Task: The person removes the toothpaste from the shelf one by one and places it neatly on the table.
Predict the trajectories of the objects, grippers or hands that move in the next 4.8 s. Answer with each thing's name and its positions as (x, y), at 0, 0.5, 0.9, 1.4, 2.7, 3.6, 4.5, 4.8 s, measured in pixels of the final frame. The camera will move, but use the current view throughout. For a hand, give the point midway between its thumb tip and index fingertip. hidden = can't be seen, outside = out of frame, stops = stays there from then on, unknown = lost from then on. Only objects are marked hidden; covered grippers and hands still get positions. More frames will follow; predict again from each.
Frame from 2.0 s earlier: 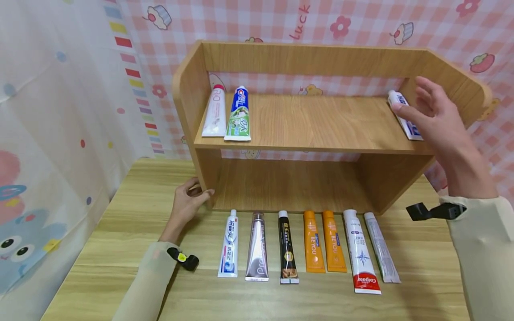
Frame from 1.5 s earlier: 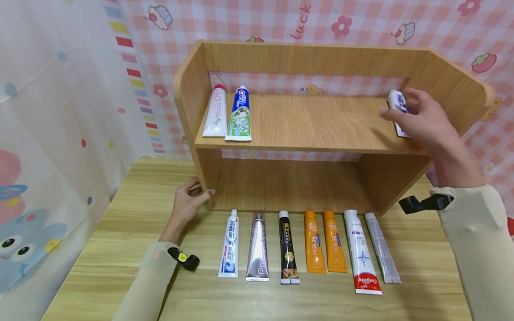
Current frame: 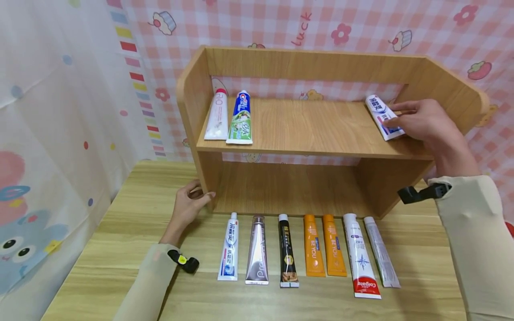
white toothpaste tube with blue lettering: (384, 117) (387, 116) (388, 111) (390, 116) (396, 163) (398, 203) (403, 234) (403, 244)
right hand: (379, 117) (382, 116) (382, 113) (386, 119) (395, 171) (396, 210) (397, 235) (396, 243)

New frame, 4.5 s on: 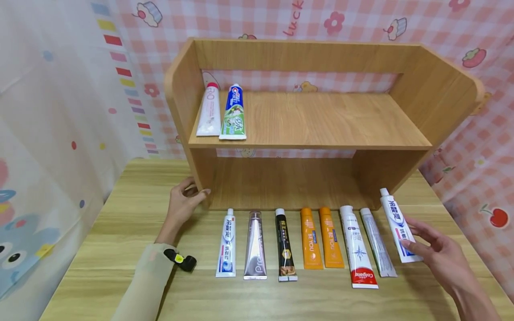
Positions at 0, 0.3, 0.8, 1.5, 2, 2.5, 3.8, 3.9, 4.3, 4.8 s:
white toothpaste tube with blue lettering: (399, 226) (399, 236) (398, 243) (399, 245) stops
right hand: (393, 226) (392, 234) (393, 242) (397, 242) (391, 227) (376, 202) (346, 170) (345, 166) (334, 144) (320, 117)

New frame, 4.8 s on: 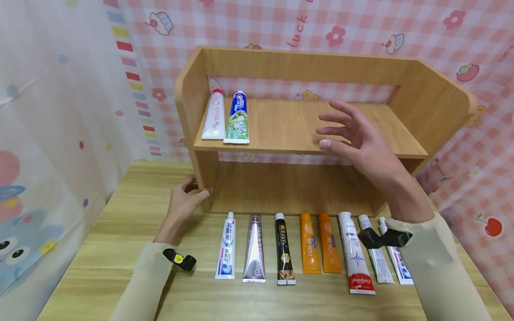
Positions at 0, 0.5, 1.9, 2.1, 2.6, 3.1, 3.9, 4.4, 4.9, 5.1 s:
blue and green Crest toothpaste tube: (238, 118) (238, 118) (238, 118) (238, 119) (237, 118) (240, 121) (253, 122) (265, 128) (286, 141) (295, 147)
right hand: (321, 123) (300, 107) (246, 107) (243, 108) (238, 112) (236, 117) (249, 115) (262, 120) (283, 133) (292, 139)

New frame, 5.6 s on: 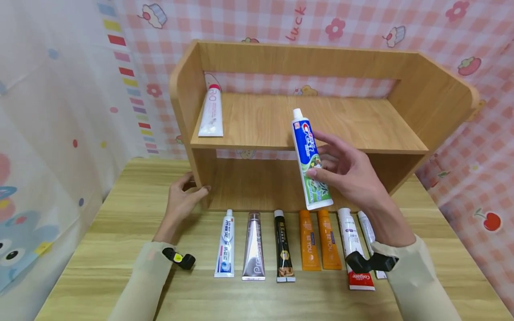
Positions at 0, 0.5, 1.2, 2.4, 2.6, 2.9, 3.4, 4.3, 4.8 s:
blue and green Crest toothpaste tube: (309, 160) (330, 176) (361, 193) (401, 230) (407, 235) (415, 237) (412, 241) stops
right hand: (307, 152) (327, 169) (358, 189) (394, 222) (399, 225) (404, 227) (401, 233) (401, 225) (387, 207)

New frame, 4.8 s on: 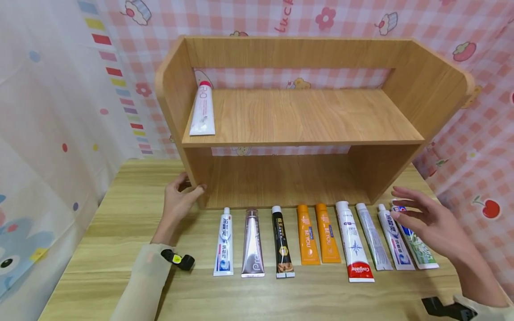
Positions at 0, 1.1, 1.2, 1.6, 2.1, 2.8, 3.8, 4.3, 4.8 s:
right hand: (385, 200) (351, 145) (344, 139) (317, 119) (289, 105) (247, 97) (210, 101) (203, 105) (202, 109)

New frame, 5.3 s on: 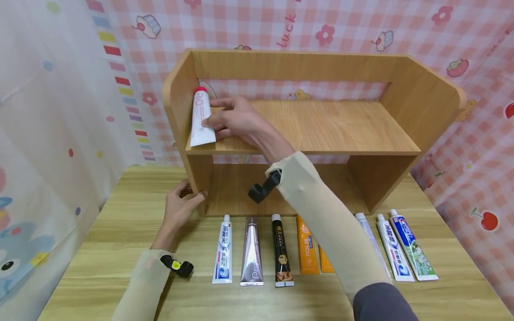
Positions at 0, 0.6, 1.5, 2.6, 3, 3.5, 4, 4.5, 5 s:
white R&O toothpaste tube with pink cap: (202, 117) (213, 114) (241, 126) (273, 158) (292, 169) (323, 185) (346, 201) (367, 215) (394, 228)
right hand: (207, 116) (217, 114) (243, 126) (279, 157) (295, 168) (322, 183) (346, 199) (366, 212) (391, 225)

